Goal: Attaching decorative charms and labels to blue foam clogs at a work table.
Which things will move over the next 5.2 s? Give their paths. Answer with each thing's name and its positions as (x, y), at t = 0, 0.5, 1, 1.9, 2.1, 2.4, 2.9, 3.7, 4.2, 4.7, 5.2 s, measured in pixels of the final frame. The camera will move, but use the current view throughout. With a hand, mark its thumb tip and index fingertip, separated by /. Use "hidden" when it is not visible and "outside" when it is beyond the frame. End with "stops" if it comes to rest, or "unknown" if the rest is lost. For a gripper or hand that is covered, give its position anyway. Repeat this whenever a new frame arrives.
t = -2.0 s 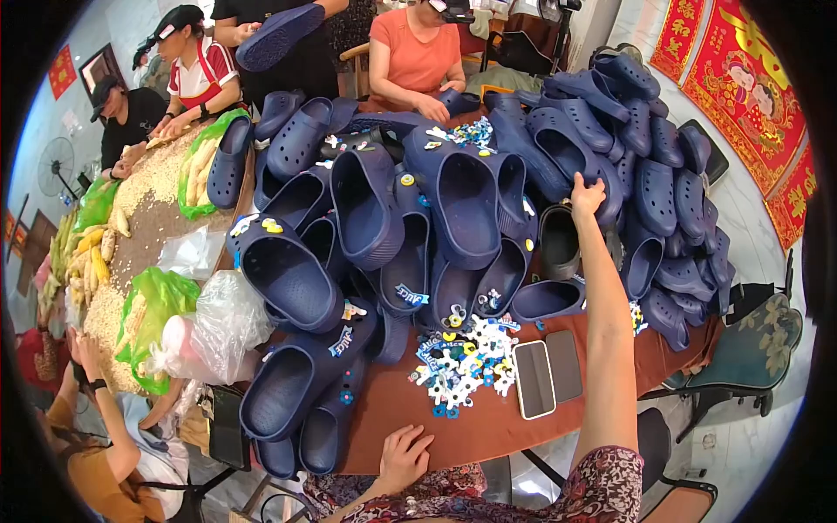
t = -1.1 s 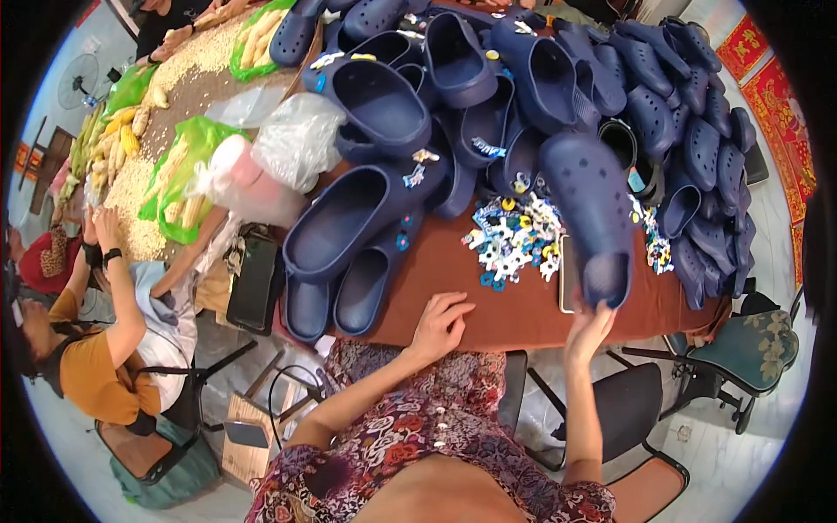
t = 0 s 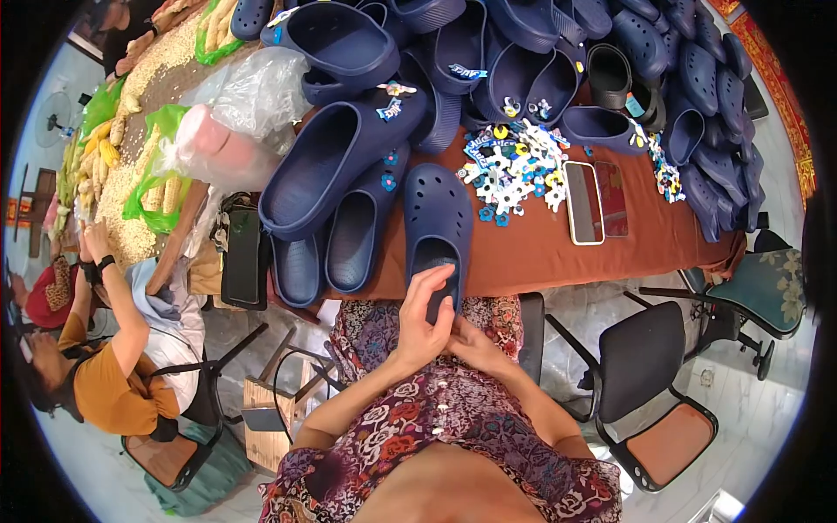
navy blue foam clog: (438, 238) (435, 239) (435, 239) (424, 270) (425, 274) (425, 275) (423, 275) hidden hidden (425, 282) (429, 277)
white cartoon dog charm: hidden hidden hidden (465, 234) (455, 239) (462, 235) (464, 238) (470, 249) (470, 254) (453, 242) (445, 235)
left hand: (447, 299)/(452, 271) (439, 241)/(439, 229) (420, 216)/(431, 209) (414, 250)/(438, 238) (417, 248)/(443, 237) (421, 254)/(445, 242) (422, 260)/(441, 247) unknown
right hand: (441, 335)/(440, 317) (515, 216)/(513, 205) (509, 207)/(508, 186) (473, 239)/(467, 223) (468, 241)/(468, 224) (468, 243)/(471, 223) (473, 247)/(472, 219) (471, 253)/(476, 234) (467, 259)/(479, 244) (456, 245)/(462, 226) (503, 222)/(505, 212)

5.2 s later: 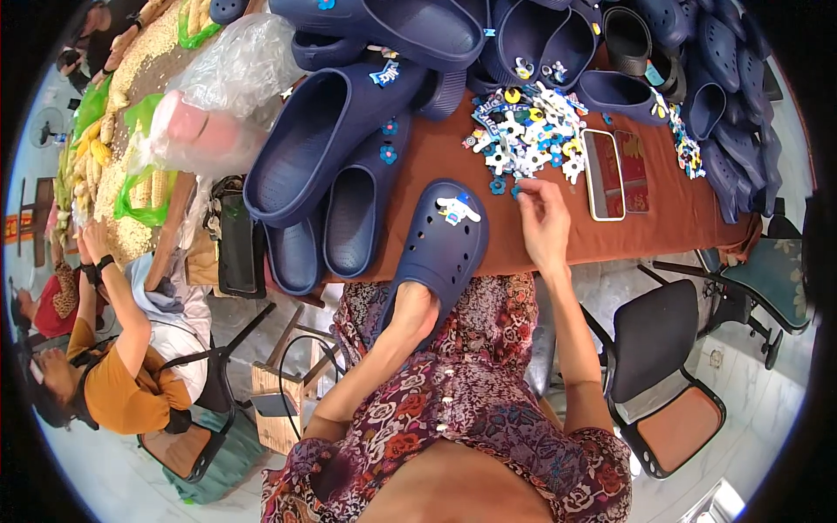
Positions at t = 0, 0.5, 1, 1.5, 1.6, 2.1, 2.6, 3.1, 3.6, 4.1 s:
white cartoon dog charm: (456, 209) (463, 207) (455, 196) (459, 195) (459, 195) (458, 195) (458, 195) (453, 192) (454, 191) (464, 192)
blue flower charm: (517, 191) (517, 191) (517, 191) (517, 191) (517, 191) (517, 191) (517, 191) (517, 201) (481, 237) (482, 242)
left hand: (436, 260)/(438, 248) (440, 268)/(444, 255) (445, 290)/(452, 262) (458, 281)/(466, 255) (460, 279)/(466, 253) (459, 280)/(462, 251) (454, 279)/(448, 283) (459, 268)/(460, 251) (467, 263)/(463, 236) (470, 267)/(466, 239)
right hand: (520, 196)/(522, 185) (517, 199)/(526, 186) (522, 195)/(525, 183) (475, 207)/(481, 198) (475, 207)/(480, 200) (473, 209)/(478, 200) (529, 203)/(531, 190) (522, 206)/(522, 194) (491, 234)/(483, 225) (485, 237)/(483, 231)

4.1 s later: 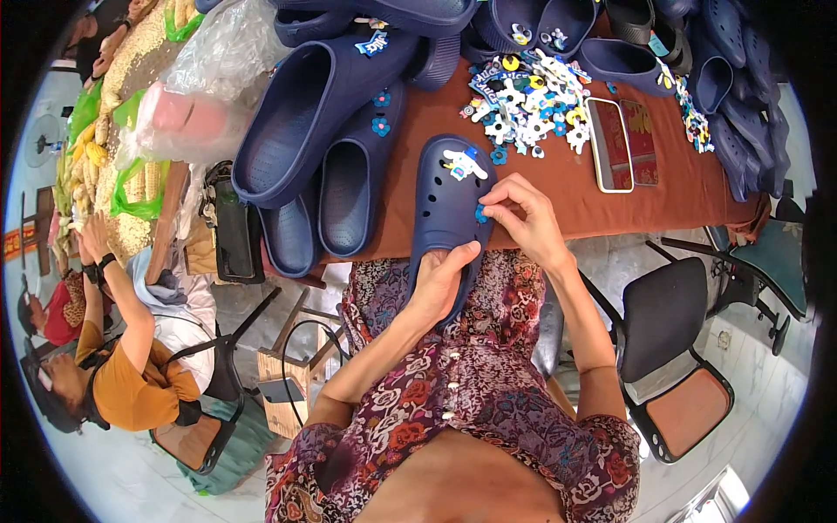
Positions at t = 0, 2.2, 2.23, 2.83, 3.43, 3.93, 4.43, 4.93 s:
navy blue foam clog: (451, 222) (448, 218) (448, 218) (445, 220) (435, 228) (429, 224) (422, 230) (428, 239)
white cartoon dog charm: (463, 163) (464, 167) (465, 167) (475, 172) (494, 176) (506, 201) (504, 214) hidden
blue flower charm: (481, 213) (478, 215) (479, 215) (481, 223) (485, 237) hidden hidden hidden
blue and white Alice label charm: hidden hidden hidden hidden (471, 202) (463, 241) (468, 247) (482, 255)
left hand: (473, 241)/(467, 212) (409, 215)/(440, 201) (409, 215)/(440, 201) (416, 218)/(440, 202) (444, 231)/(455, 210) (465, 244)/(455, 224) (468, 251)/(454, 232) (479, 264)/(471, 244)
right hand: (487, 210)/(485, 203) (519, 162)/(523, 150) (516, 164)/(520, 151) (529, 148)/(535, 144) (495, 201)/(489, 195) (485, 237)/(488, 228) (490, 244)/(491, 231) (491, 250)/(496, 243)

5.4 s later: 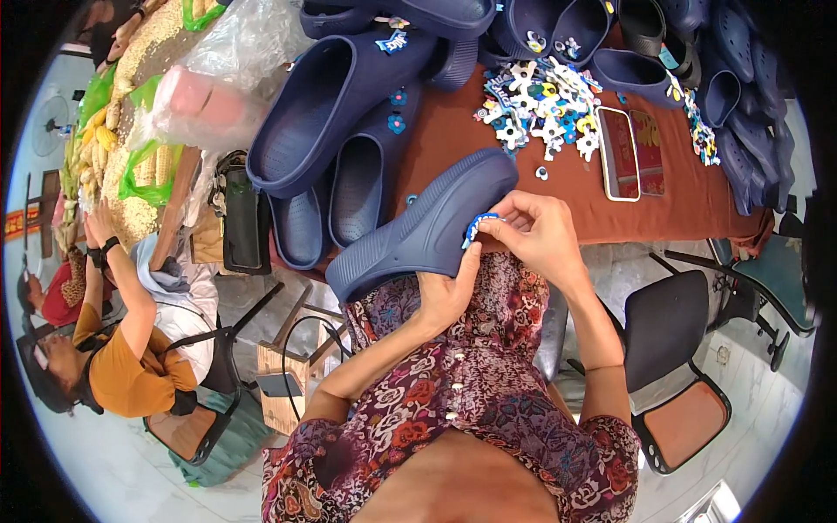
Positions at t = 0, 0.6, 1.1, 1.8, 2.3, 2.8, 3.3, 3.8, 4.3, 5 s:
navy blue foam clog: (425, 225) (412, 212) (440, 227) (439, 224) (457, 197) (491, 111) outside outside outside outside
white cartoon dog charm: hidden (419, 173) (449, 184) (495, 181) (496, 149) (491, 48) outside hidden hidden hidden
blue flower charm: hidden (435, 235) (462, 246) (486, 231) (501, 208) (521, 122) outside hidden hidden hidden
blue and white Alice label charm: (479, 226) (375, 203) (407, 210) (458, 203) (452, 172) (442, 82) outside hidden hidden hidden
left hand: (474, 244)/(465, 222) (353, 228)/(384, 208) (387, 230)/(420, 215) (467, 231)/(455, 207) (450, 196)/(470, 181) (420, 114)/(461, 100) (490, 220)/(496, 171) (476, 239)/(488, 224) (493, 234)/(507, 221) (488, 242)/(503, 229)
right hand: (484, 223)/(493, 221) (469, 200)/(466, 180) (462, 182)/(458, 163) (478, 195)/(500, 146) (505, 185)/(543, 143) (453, 261)/(475, 225) (541, 137)/(573, 99) outside outside outside

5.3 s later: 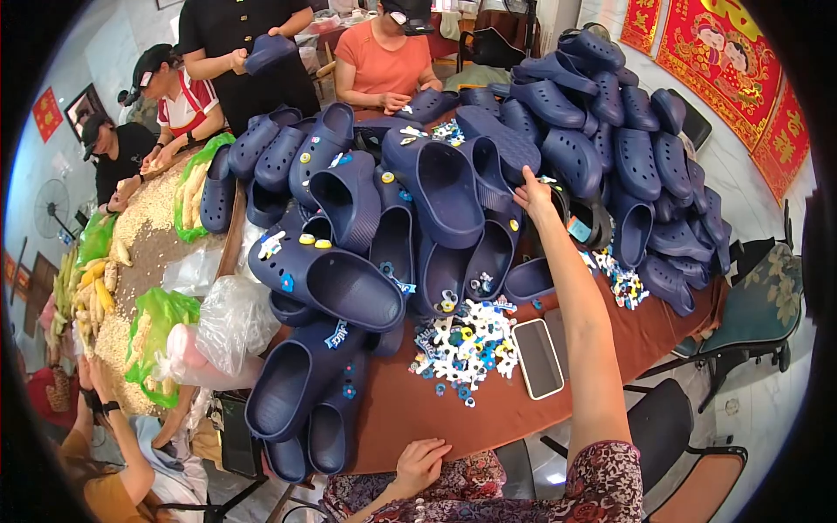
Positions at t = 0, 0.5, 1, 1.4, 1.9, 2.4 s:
navy blue foam clog: (501, 139) (503, 143) (557, 176) (540, 351) (433, 472) (398, 511)
left hand: (438, 456)/(448, 445) (440, 456)/(449, 445) (441, 453)/(449, 443) (437, 447)/(443, 431) (471, 458)/(458, 434) (459, 481)/(423, 434)
right hand: (522, 164)/(524, 178) (524, 161)/(524, 172) (566, 202)/(558, 203) (579, 384)/(563, 364) (558, 466)/(534, 444) (509, 458)/(511, 419)

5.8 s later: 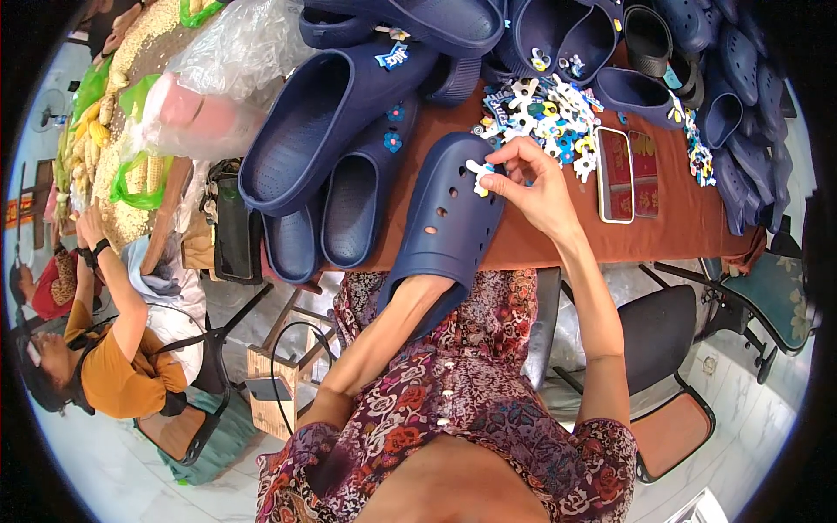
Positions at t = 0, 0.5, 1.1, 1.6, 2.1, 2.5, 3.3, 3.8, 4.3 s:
right hand: (483, 182)/(492, 163) (490, 194)/(502, 177) (476, 202)/(479, 170) (483, 193)/(481, 168) (482, 197)/(478, 169) (483, 189)/(482, 160) (546, 158)/(547, 145) (536, 160)/(538, 148) (533, 154)/(539, 145)

